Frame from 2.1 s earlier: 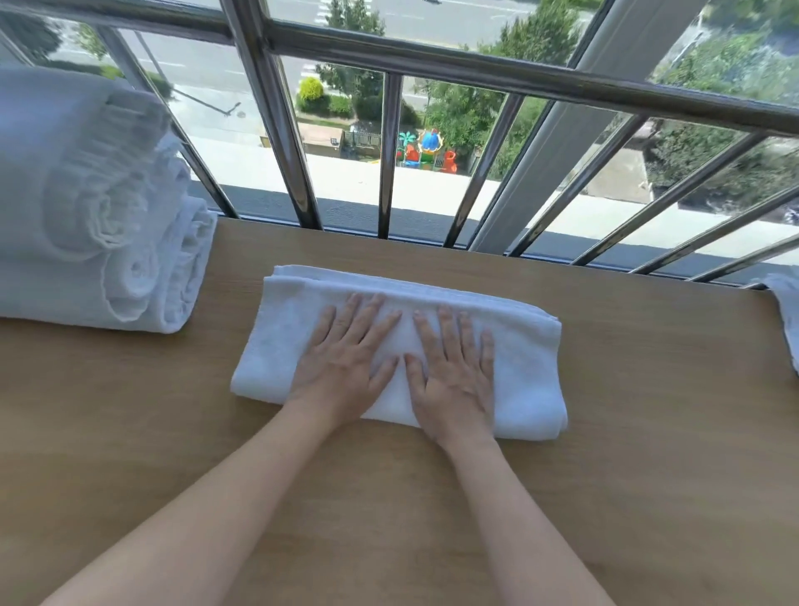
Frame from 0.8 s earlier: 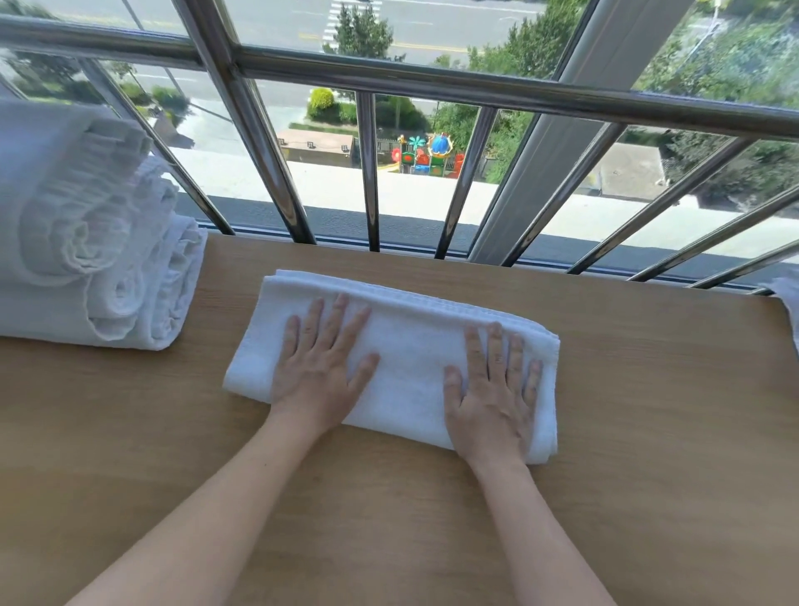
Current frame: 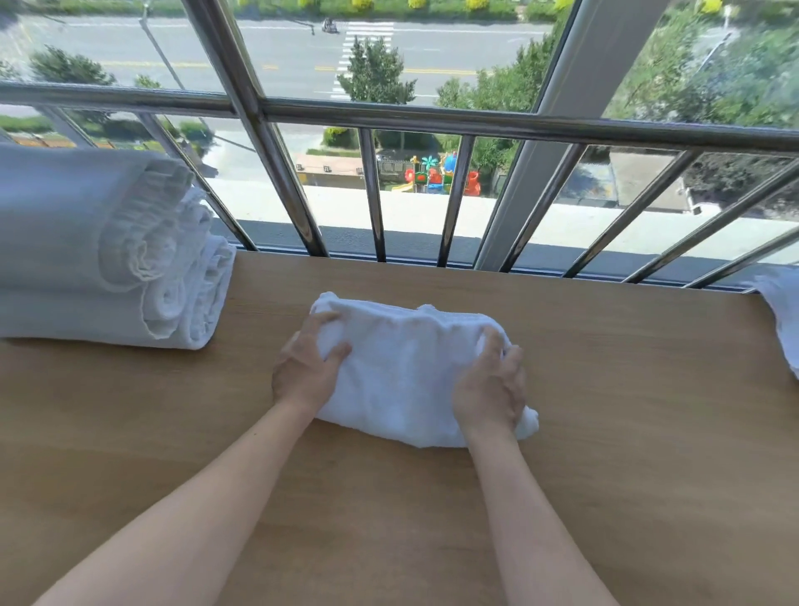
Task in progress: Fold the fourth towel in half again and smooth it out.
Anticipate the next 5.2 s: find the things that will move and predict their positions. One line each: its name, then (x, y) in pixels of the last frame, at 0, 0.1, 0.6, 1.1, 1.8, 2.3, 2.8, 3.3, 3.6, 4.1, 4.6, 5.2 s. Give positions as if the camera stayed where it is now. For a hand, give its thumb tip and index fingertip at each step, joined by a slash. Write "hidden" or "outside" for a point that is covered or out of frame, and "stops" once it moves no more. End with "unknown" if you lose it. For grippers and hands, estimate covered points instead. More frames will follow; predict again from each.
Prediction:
plain white folded towel: (409, 372) (400, 380) (261, 329) outside outside outside outside outside stops
left hand: (346, 342)/(335, 315) (355, 346)/(346, 319) (202, 275)/(180, 246) outside outside outside outside outside outside outside outside outside
right hand: (476, 372)/(488, 334) (459, 366)/(460, 330) (307, 305)/(310, 251) outside (57, 124)/(113, 111) (98, 142)/(103, 101) (69, 123)/(72, 93) outside (29, 165)/(94, 145) outside/(18, 142) (44, 178)/(98, 147) (17, 226)/(86, 191)

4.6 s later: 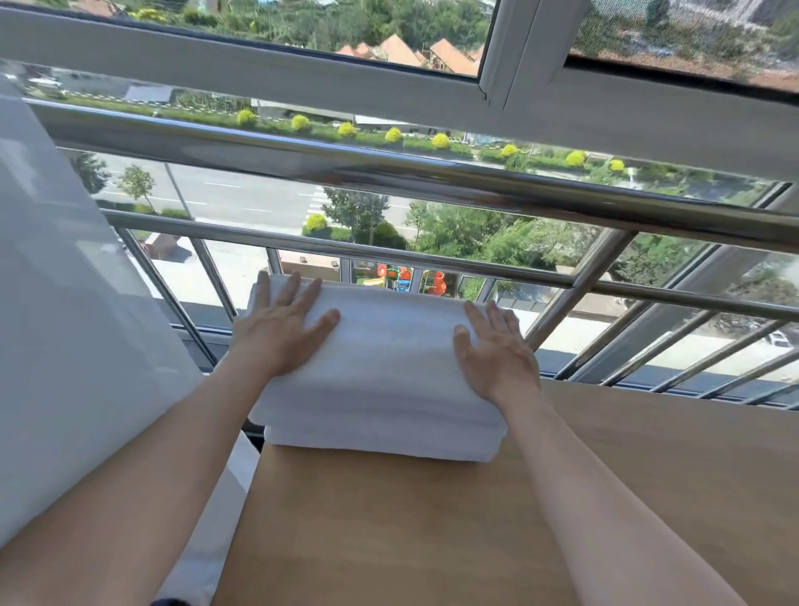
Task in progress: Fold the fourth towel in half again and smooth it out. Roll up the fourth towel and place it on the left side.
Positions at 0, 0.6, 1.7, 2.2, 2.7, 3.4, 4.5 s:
left hand: (335, 311)/(316, 275) (462, 363)/(440, 325) outside outside outside outside outside
right hand: (461, 327)/(470, 301) (525, 373)/(530, 344) outside outside outside outside outside

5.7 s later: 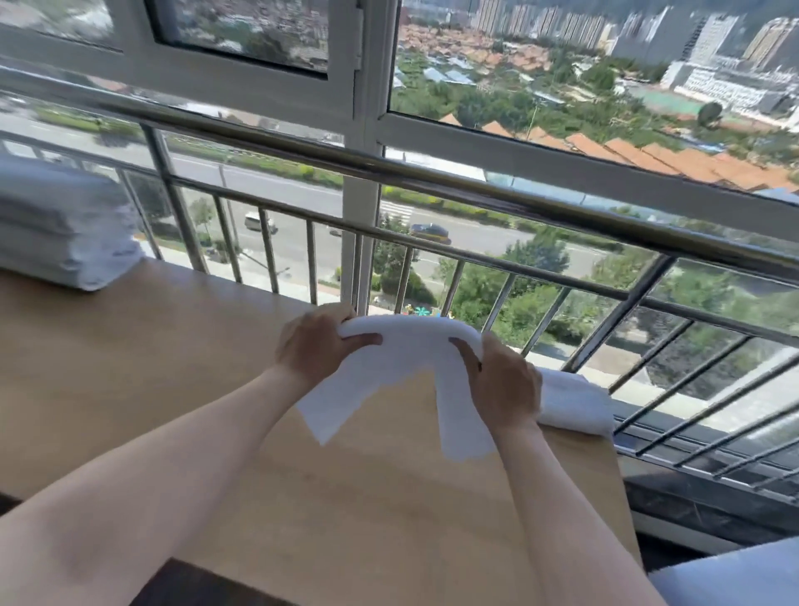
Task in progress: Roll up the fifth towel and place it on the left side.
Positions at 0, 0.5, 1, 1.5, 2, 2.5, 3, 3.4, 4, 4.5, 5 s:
plain white folded towel: (406, 347) (217, 313) (48, 233) outside outside outside outside outside outside (3, 160) outside
left hand: (379, 335)/(349, 329) (175, 305)/(139, 312) (8, 226)/outside outside outside outside outside outside outside outside outside
right hand: (462, 341)/(483, 354) (248, 301)/(296, 306) (75, 211)/(117, 235) outside/(56, 123) outside outside outside/(23, 147) outside/(17, 161) (64, 171)/(85, 182) (62, 159)/(104, 166) (69, 155)/(69, 131)

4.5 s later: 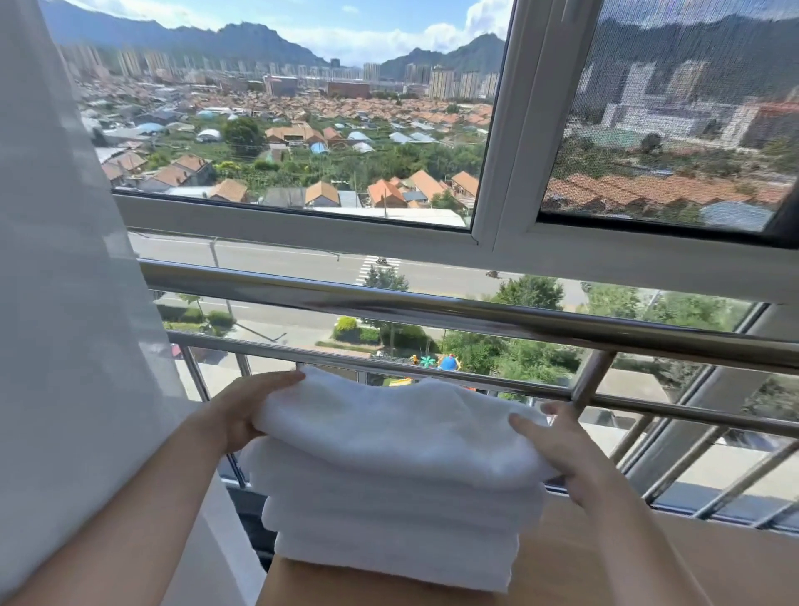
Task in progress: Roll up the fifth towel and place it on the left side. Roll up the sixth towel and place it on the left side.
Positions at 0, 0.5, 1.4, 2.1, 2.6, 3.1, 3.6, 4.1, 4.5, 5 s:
plain white folded towel: (406, 427) (411, 408) (395, 427) (389, 429) stops
left hand: (307, 383)/(308, 385) (294, 372)/(296, 367) (275, 392)/(279, 391) (371, 418)/(366, 393) (346, 429)/(337, 397) (506, 578)/(497, 521) outside outside outside outside
right hand: (508, 419)/(537, 409) (537, 419)/(523, 380) (516, 430)/(510, 400) (427, 418)/(438, 399) (502, 442)/(510, 422) (593, 574)/(608, 525) outside outside outside outside

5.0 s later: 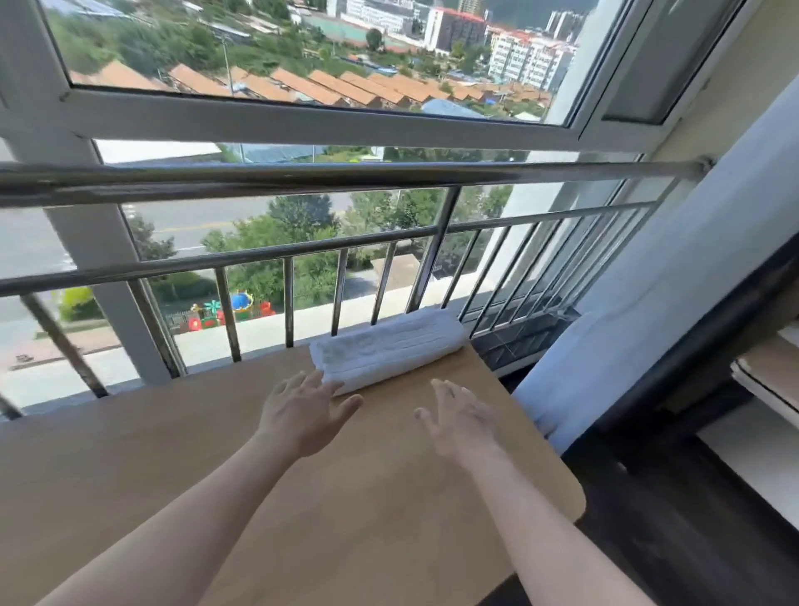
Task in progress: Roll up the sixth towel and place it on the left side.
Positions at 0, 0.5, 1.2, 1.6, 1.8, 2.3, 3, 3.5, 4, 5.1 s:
white grid-textured towel: (390, 349) (390, 349) (390, 349) (386, 332) (385, 341) (282, 416) outside hidden hidden hidden
left hand: (357, 396)/(341, 380) (392, 361)/(370, 344) (385, 358)/(367, 337) (383, 346)/(370, 339) (382, 351)/(364, 346) (278, 433)/(222, 423) unknown
right hand: (420, 404)/(436, 375) (426, 358)/(431, 334) (403, 347)/(395, 326) (429, 344)/(409, 330) (427, 348)/(406, 329) (306, 389)/(320, 368) outside unknown

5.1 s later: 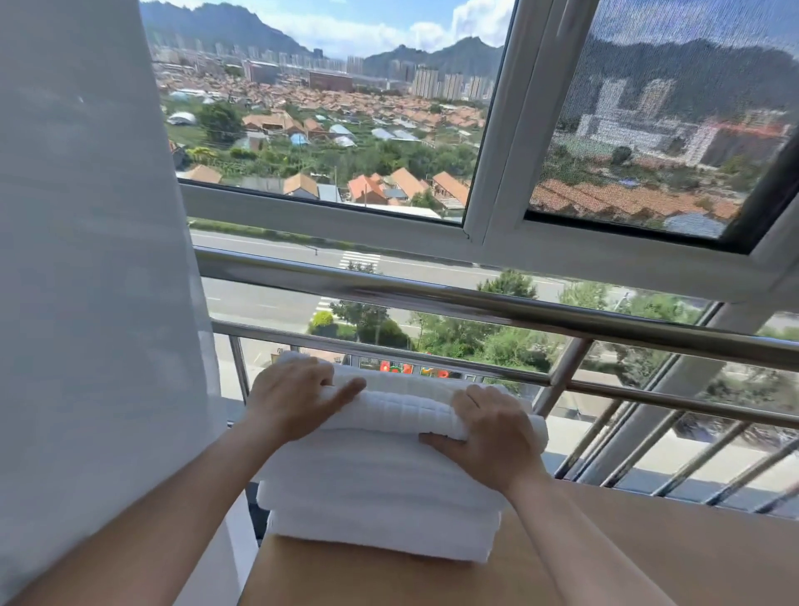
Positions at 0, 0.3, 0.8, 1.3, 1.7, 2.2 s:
left hand: (357, 381)/(314, 394) (319, 379)/(287, 368) (311, 351)/(296, 341) (329, 359)/(304, 330) (371, 389)/(367, 364) (358, 396)/(341, 368)
right hand: (425, 428)/(459, 413) (478, 398)/(492, 403) (516, 379)/(507, 370) (492, 377)/(500, 369) (451, 402)/(455, 379) (480, 407)/(489, 394)

